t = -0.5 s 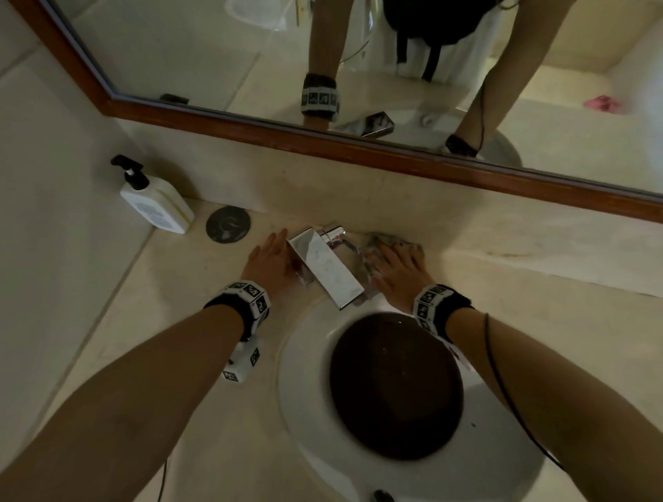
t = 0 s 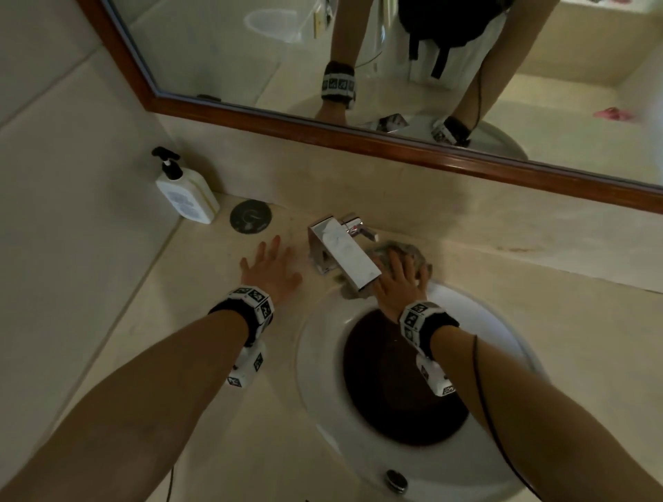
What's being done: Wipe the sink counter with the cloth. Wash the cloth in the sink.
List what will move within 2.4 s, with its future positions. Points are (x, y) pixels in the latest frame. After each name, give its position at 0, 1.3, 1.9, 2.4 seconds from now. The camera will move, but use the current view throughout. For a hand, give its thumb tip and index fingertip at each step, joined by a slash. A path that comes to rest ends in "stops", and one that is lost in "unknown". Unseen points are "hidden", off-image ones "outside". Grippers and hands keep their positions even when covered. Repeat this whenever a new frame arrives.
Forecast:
grey-green cloth: (390, 263) (299, 312) (351, 335) (427, 387)
left hand: (299, 272)/(289, 243) (288, 304)/(283, 303) (354, 316)/(351, 312) (427, 355)/(426, 357)
right hand: (372, 280)/(375, 256) (289, 324)/(309, 290) (355, 344)/(353, 337) (433, 379)/(435, 379)

